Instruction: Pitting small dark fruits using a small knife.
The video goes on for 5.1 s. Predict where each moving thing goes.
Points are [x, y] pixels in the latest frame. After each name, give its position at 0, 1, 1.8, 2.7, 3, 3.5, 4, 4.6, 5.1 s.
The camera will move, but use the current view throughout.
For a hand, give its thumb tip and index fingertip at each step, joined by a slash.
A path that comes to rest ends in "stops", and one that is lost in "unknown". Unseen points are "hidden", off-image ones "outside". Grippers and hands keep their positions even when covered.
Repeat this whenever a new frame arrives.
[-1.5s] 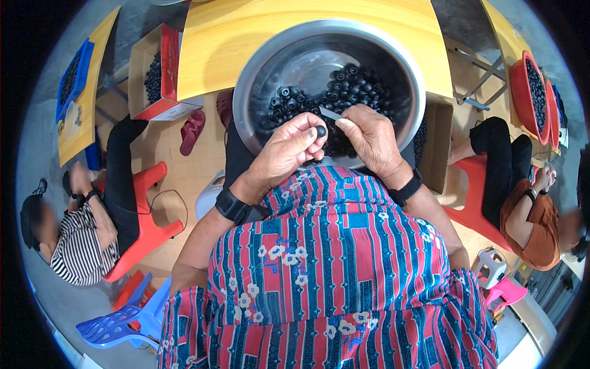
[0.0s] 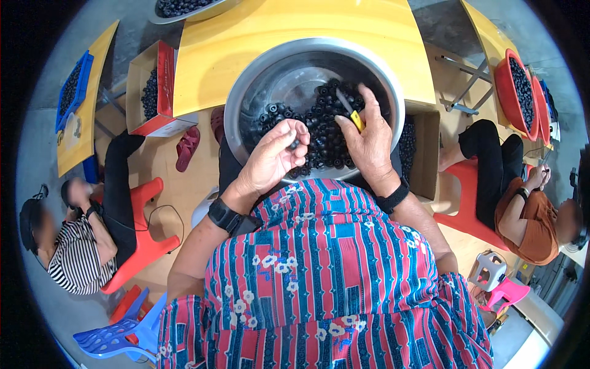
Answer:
small knife with yellow handle: [353, 113] [346, 116] [339, 123] [334, 128] [330, 132] [317, 140] [316, 139] [316, 140] [328, 119]
small dark fruit: hidden hidden hidden [313, 131] [313, 134] [301, 130] stops
left hand: [293, 129]/[304, 130] [295, 134]/[293, 113] [288, 126]/[285, 112] [303, 132]/[313, 128] [304, 133]/[315, 132] [295, 130]/[304, 129] [296, 133]/[307, 133] [297, 134]/[308, 133] [292, 131]/[303, 136]
right hand: [341, 119]/[360, 89] [333, 122]/[332, 107] [326, 129]/[324, 116] [318, 140]/[316, 122] [314, 142]/[313, 125] [310, 148]/[317, 139] [310, 147]/[318, 140] [311, 146]/[320, 143] [326, 125]/[333, 127]

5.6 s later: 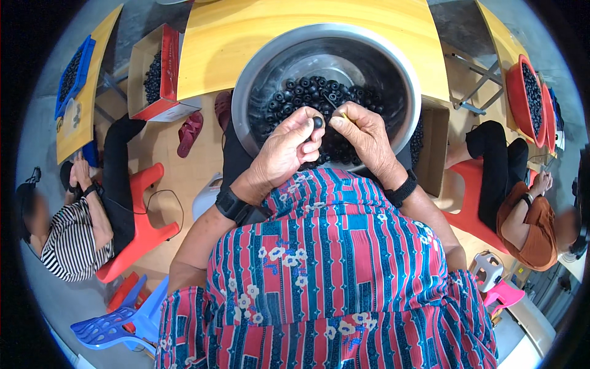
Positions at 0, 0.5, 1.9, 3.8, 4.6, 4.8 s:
small knife with yellow handle: [337, 111] [335, 118] [338, 101] [338, 124] [321, 132] [320, 131]
left hand: [311, 119]/[321, 121] [315, 121]/[324, 126] [307, 119]/[313, 122] [304, 118]/[318, 126] [298, 113]/[311, 126] [299, 114]/[311, 125]
right hand: [332, 122]/[336, 125] [323, 124]/[334, 133] [329, 108]/[336, 95] [322, 134]/[323, 119] [318, 139]/[328, 131] [316, 139]/[329, 132]

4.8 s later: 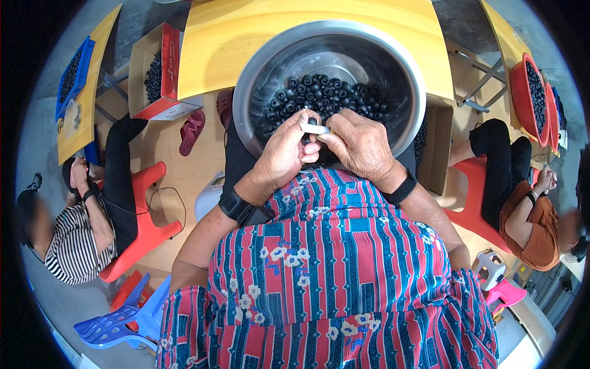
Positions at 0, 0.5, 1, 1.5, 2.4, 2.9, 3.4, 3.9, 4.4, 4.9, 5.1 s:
small knife with yellow handle: [325, 130] [326, 129] [339, 110] [336, 114] [337, 131] [335, 127] [343, 104] [355, 106] [350, 98] [356, 106] [359, 112]
small dark fruit: hidden hidden hidden hidden hidden hidden hidden hidden hidden [313, 107] [324, 114]
left hand: [304, 113]/[316, 125] [305, 116]/[316, 125] [303, 112]/[315, 129] [307, 113]/[325, 118] [313, 117]/[323, 119] [311, 114]/[322, 122] [308, 109]/[319, 120] [293, 99]/[302, 92] [313, 101]/[315, 87] [312, 119]/[316, 102] [324, 125]/[326, 109]
right hand: [321, 139]/[334, 131] [322, 135]/[333, 130] [338, 116]/[347, 118] [337, 121]/[342, 123] [333, 140]/[343, 131] [332, 134]/[343, 129] [345, 111]/[350, 115] [358, 114]/[358, 117] [352, 106]/[352, 109] [342, 112]/[345, 109] [339, 121]/[341, 108]

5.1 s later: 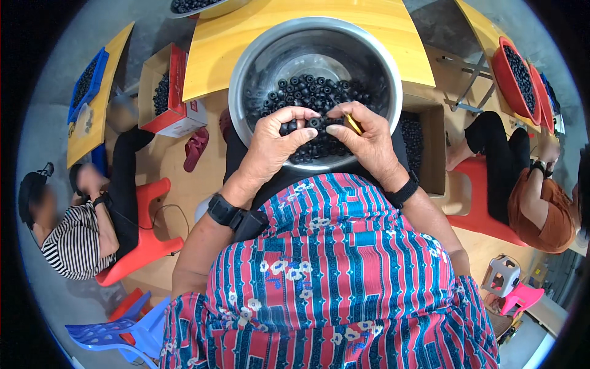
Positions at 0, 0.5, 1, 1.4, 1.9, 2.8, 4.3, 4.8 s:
small knife with yellow handle: [348, 119] [352, 125] [350, 128] [348, 133] [337, 142] [337, 129] [337, 149] [337, 142]
small dark fruit: [315, 123] [329, 126] [327, 133] [324, 136] [320, 136] [324, 144] stops
left hand: [316, 133]/[317, 118] [326, 136]/[327, 126] [320, 134]/[326, 133] [313, 132]/[326, 131] [312, 133]/[324, 135] [317, 140]/[327, 144] stops
right hand: [330, 128]/[332, 116] [333, 136]/[332, 119] [331, 143]/[330, 124] [331, 144]/[332, 123] [329, 151]/[341, 140] [336, 138]/[346, 137] [332, 158]/[341, 148] [335, 149]/[345, 141]

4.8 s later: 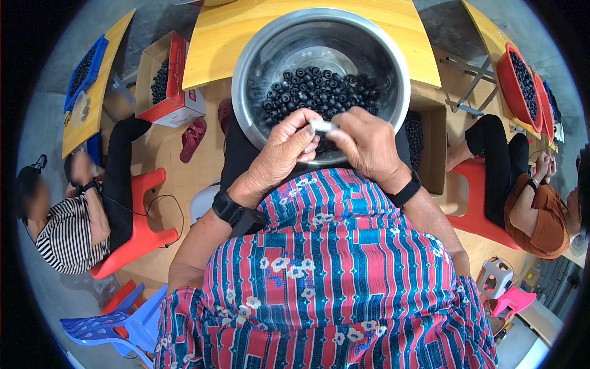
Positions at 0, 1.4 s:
small knife with yellow handle: [332, 127] [353, 112]
left hand: [312, 127]/[322, 127] [302, 116]/[312, 116]
right hand: [330, 134]/[340, 126] [330, 123]/[332, 111]

